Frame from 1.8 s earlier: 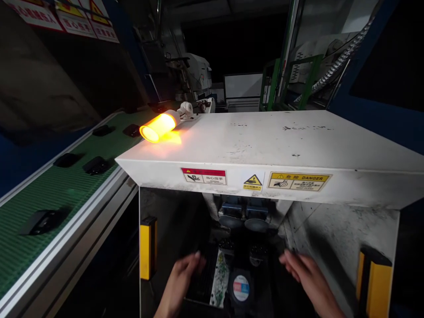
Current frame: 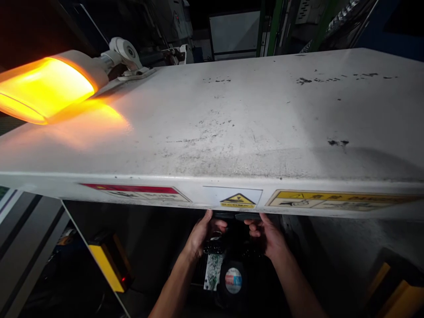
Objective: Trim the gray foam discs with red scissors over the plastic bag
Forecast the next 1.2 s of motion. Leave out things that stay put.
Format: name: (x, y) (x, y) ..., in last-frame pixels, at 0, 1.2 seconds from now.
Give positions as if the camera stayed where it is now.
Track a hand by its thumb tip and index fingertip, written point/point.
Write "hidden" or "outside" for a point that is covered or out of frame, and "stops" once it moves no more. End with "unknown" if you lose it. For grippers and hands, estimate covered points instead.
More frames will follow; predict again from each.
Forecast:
gray foam disc: (248, 217) (261, 231)
right hand: (256, 207)/(249, 222) (264, 246)/(275, 261)

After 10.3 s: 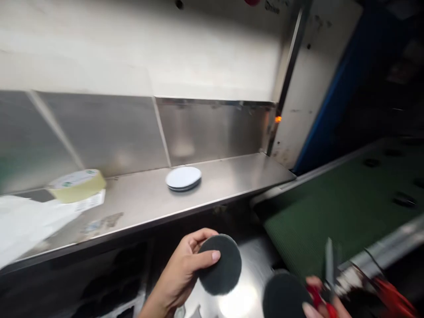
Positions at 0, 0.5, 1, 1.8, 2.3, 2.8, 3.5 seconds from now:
gray foam disc: (220, 264) outside outside outside outside outside hidden
left hand: (221, 252)/(222, 242) outside/(333, 315) outside outside outside outside unknown

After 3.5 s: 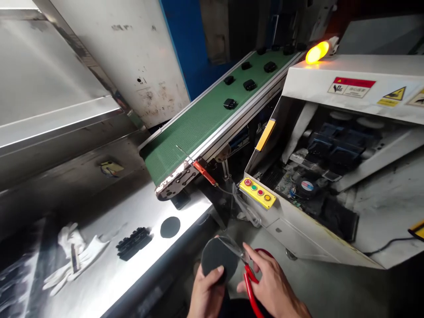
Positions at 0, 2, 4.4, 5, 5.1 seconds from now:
gray foam disc: (220, 260) (249, 216) (233, 215) stops
red-handled scissors: (245, 264) (258, 219) (244, 215) stops
left hand: (224, 261)/(213, 240) (237, 205)/(236, 205) (233, 213)/(225, 206) (236, 213)/(230, 208) (236, 213)/(231, 208)
right hand: (244, 284)/(244, 245) (254, 221)/(255, 222) (246, 219)/(242, 209) (248, 223)/(244, 210) (248, 223)/(244, 211)

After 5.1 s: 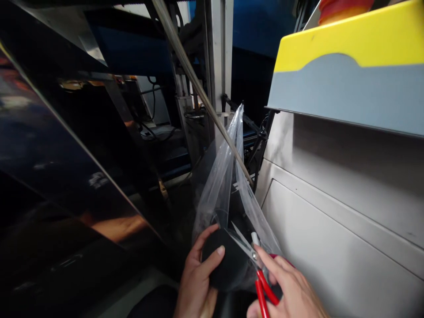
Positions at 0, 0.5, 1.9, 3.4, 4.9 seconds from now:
gray foam disc: (225, 260) (229, 253) (238, 250) (238, 250) (233, 250)
red-handled scissors: (257, 264) (261, 267) (262, 258) (262, 254) (256, 253)
left hand: (225, 246)/(214, 226) (228, 245)/(215, 228) (244, 249)/(231, 226) (244, 247)/(234, 225) (239, 241)/(228, 226)
right hand: (265, 304)/(254, 246) (264, 300)/(259, 253) (258, 291)/(262, 243) (256, 286)/(262, 241) (251, 289)/(256, 244)

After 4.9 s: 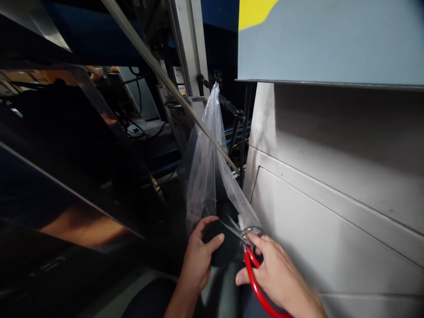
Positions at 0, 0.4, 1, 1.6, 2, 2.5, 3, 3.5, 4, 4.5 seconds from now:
left hand: (226, 233)/(217, 219) (226, 231)/(212, 220) (224, 228)/(212, 219) (221, 228)/(211, 212) (223, 232)/(209, 218) stops
right hand: (239, 278)/(246, 233) (239, 277)/(246, 236) (236, 272)/(246, 232) (234, 268)/(243, 235) (235, 271)/(241, 239) (234, 272)/(243, 234) (234, 276)/(244, 236) (237, 273)/(245, 249) (236, 274)/(243, 250) (237, 273)/(245, 253)

